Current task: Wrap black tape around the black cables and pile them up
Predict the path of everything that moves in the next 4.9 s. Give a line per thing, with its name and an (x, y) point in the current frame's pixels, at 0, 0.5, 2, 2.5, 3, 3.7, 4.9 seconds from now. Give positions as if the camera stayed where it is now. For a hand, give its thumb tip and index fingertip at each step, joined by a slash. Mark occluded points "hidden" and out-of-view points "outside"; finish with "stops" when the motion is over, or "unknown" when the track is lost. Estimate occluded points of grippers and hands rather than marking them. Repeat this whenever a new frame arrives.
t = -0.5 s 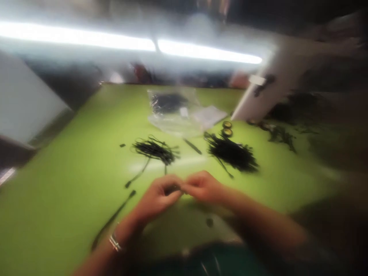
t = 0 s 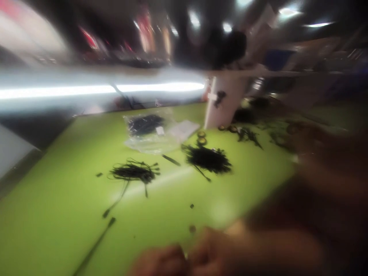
black tape roll: hidden hidden hidden (148, 215) (124, 205) (158, 209) (177, 237)
thin black looped cable: (123, 193) (123, 193) hidden (155, 177) (163, 181) (166, 191) (156, 176)
left hand: (185, 261)/outside outside unknown

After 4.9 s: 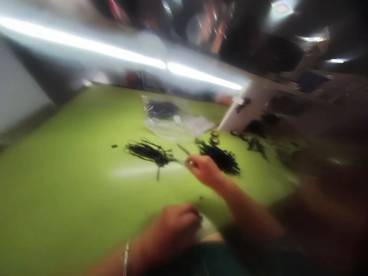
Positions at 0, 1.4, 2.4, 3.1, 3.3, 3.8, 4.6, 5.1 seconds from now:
black tape roll: (195, 221) (169, 184) (166, 200) (164, 195) stops
thin black looped cable: (177, 161) (175, 165) (172, 166) (159, 170) (159, 170) (159, 170) (174, 164) (157, 171)
left hand: (196, 214)/(197, 221) (178, 184)/(175, 171) (175, 181)/(177, 188) (171, 177)/(172, 184) (172, 178)/(171, 188) (171, 176)/(168, 193) (174, 176)/(175, 184) (171, 177)/(170, 185)
right hand: (186, 165)/(186, 168) (178, 173)/(181, 180) (176, 176)/(182, 182) (177, 178)/(174, 179) (175, 179)/(173, 180) (175, 181)/(172, 183) (184, 170)/(184, 173) (177, 179)/(175, 181)

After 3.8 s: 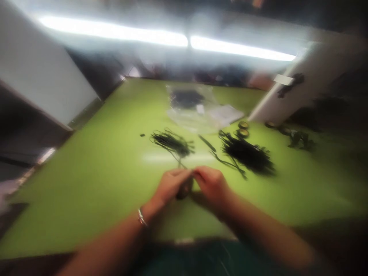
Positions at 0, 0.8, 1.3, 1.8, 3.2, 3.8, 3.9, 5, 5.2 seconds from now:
thin black looped cable: (179, 162) (194, 157) (177, 163) (173, 168) (174, 168) (173, 169) (172, 169) (172, 169) (175, 171)
left hand: (191, 169)/(187, 185) (194, 170)/(195, 177) (191, 170)/(190, 178) (189, 167)/(187, 180) (193, 171)/(193, 177) (190, 168)/(186, 184) (191, 169)/(188, 183) (191, 167)/(192, 175) (193, 170)/(193, 175)
right hand: (195, 174)/(192, 176) (205, 164)/(204, 168) (197, 173)/(195, 174) (197, 173)/(194, 172) (198, 172)/(194, 172) (196, 173)/(193, 173) (198, 171)/(196, 168) (208, 160)/(204, 160) (197, 172)/(194, 173)

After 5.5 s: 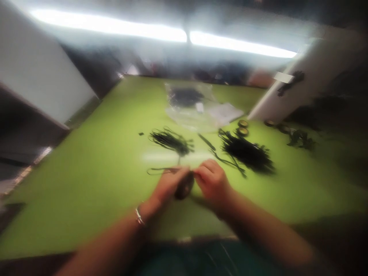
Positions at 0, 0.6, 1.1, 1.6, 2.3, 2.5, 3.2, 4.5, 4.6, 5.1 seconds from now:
black tape roll: (185, 186) (179, 178) (183, 186) (179, 184) (181, 187) (180, 184) (181, 177) (180, 179) (181, 182) (178, 181)
thin black looped cable: (174, 169) (174, 170) (179, 170) (179, 170) (180, 170) (178, 172) (185, 175) (188, 171) (188, 172) (191, 172)
left hand: (190, 166)/(186, 183) (192, 169)/(190, 176) (193, 177)/(193, 180) (190, 168)/(190, 177) (191, 170)/(190, 177) (191, 171)/(187, 177) (191, 177)/(194, 167) (192, 175)/(193, 175) (192, 174)/(193, 177) (189, 176)/(192, 176)
right hand: (197, 172)/(196, 178) (197, 171)/(193, 170) (201, 170)/(197, 174) (198, 171)/(198, 173) (199, 174)/(194, 176) (197, 173)/(194, 176) (198, 171)/(198, 176) (201, 170)/(198, 173) (202, 171)/(198, 170) (195, 175)/(193, 174)

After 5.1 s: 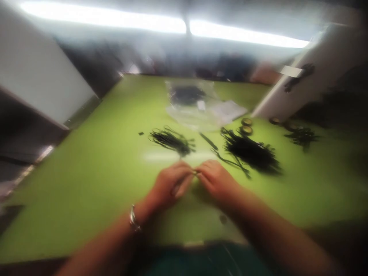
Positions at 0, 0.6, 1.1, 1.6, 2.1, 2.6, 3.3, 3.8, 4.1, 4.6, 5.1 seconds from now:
black tape roll: (179, 183) (181, 183) (180, 181) (181, 181) (177, 175) (182, 178) (182, 182) (181, 178) (183, 188) (181, 176) (182, 185)
right hand: (196, 176)/(194, 176) (204, 168)/(201, 168) (200, 174)/(196, 172) (201, 173)/(200, 177) (197, 175)/(196, 173) (201, 172)/(200, 175) (197, 175)/(196, 181) (200, 172)/(202, 178) (202, 172)/(202, 174) (200, 173)/(202, 178) (200, 175)/(200, 178)

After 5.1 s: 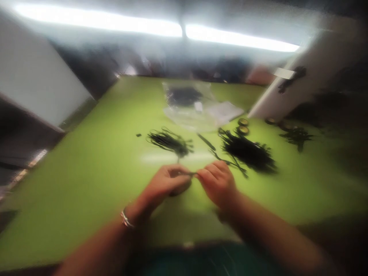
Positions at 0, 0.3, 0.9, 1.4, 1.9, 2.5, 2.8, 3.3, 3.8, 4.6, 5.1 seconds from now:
black tape roll: (180, 186) (178, 186) (180, 179) (184, 185) (179, 179) (180, 182) (181, 181) (182, 187) (179, 193) (185, 194) (184, 194)
left hand: (193, 176)/(192, 178) (190, 173)/(188, 179) (193, 180)/(194, 169) (193, 172)/(192, 180) (190, 177)/(193, 178) (193, 175)/(191, 177) (189, 177)/(192, 178) (193, 178)/(193, 181) (193, 176)/(191, 183) (194, 181)/(194, 185) (195, 181)/(196, 187)
right hand: (198, 175)/(198, 178) (197, 174)/(198, 178) (197, 176)/(199, 186) (199, 172)/(197, 175) (197, 178)/(201, 188) (199, 175)/(198, 179) (195, 179)/(194, 181) (195, 174)/(199, 186) (196, 177)/(199, 188) (199, 177)/(204, 188) (200, 179)/(202, 187)

